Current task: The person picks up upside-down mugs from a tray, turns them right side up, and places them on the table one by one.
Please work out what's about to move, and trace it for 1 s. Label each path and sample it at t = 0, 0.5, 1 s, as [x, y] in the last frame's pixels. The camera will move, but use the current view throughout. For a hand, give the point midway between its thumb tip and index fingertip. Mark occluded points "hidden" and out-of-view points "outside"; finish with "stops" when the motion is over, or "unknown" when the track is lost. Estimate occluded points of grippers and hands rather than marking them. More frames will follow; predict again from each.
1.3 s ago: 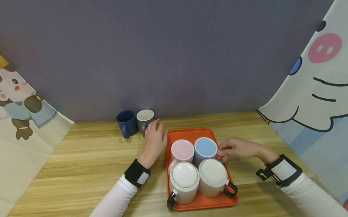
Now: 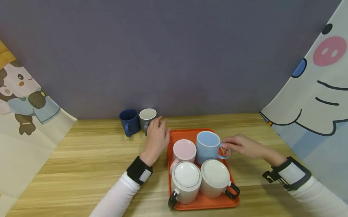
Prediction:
light blue mug: [208, 146] [208, 138] [207, 127]
left hand: [169, 125] [171, 123] [175, 120]
right hand: [225, 150] [228, 141] [229, 132]

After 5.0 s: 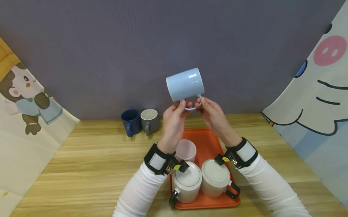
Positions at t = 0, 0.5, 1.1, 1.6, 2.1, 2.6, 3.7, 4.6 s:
light blue mug: [185, 85] [185, 84] [184, 88] [186, 89] [179, 89] [171, 93] [166, 105] [166, 111]
left hand: [188, 100] [185, 100] [186, 103] [185, 102] [177, 102] [170, 106] [167, 114] [168, 119]
right hand: [201, 101] [199, 101] [195, 104] [195, 106] [211, 104] [225, 107] [227, 125] [232, 129]

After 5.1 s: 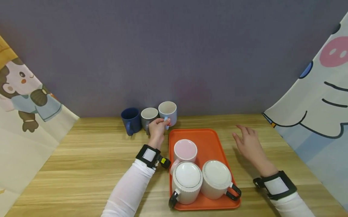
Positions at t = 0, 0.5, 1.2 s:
right hand: [238, 131] [244, 132] [249, 133]

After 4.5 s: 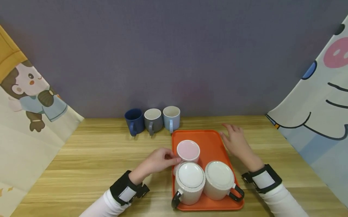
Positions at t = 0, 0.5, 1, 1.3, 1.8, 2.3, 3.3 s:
pink mug: [188, 152] [188, 152] [188, 153] [187, 153] [186, 153] [186, 149] [183, 118]
left hand: [180, 163] [181, 167] [181, 168] [180, 169] [179, 166] [178, 159] [177, 130]
right hand: [224, 129] [218, 130] [217, 130] [218, 130] [218, 129] [217, 125] [210, 117]

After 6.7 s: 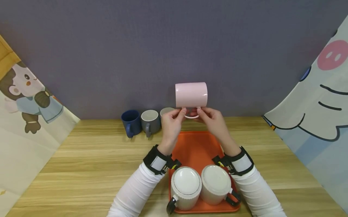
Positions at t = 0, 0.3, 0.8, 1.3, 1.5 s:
pink mug: [191, 95] [191, 95] [192, 93] [202, 88] [201, 90]
right hand: [196, 110] [198, 110] [202, 108] [210, 103] [209, 103]

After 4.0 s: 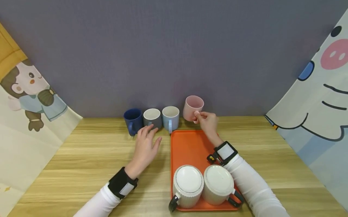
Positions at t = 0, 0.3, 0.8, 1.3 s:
pink mug: [193, 108] [192, 110] [191, 112] [188, 114]
left hand: [160, 134] [155, 135] [150, 136] [146, 136]

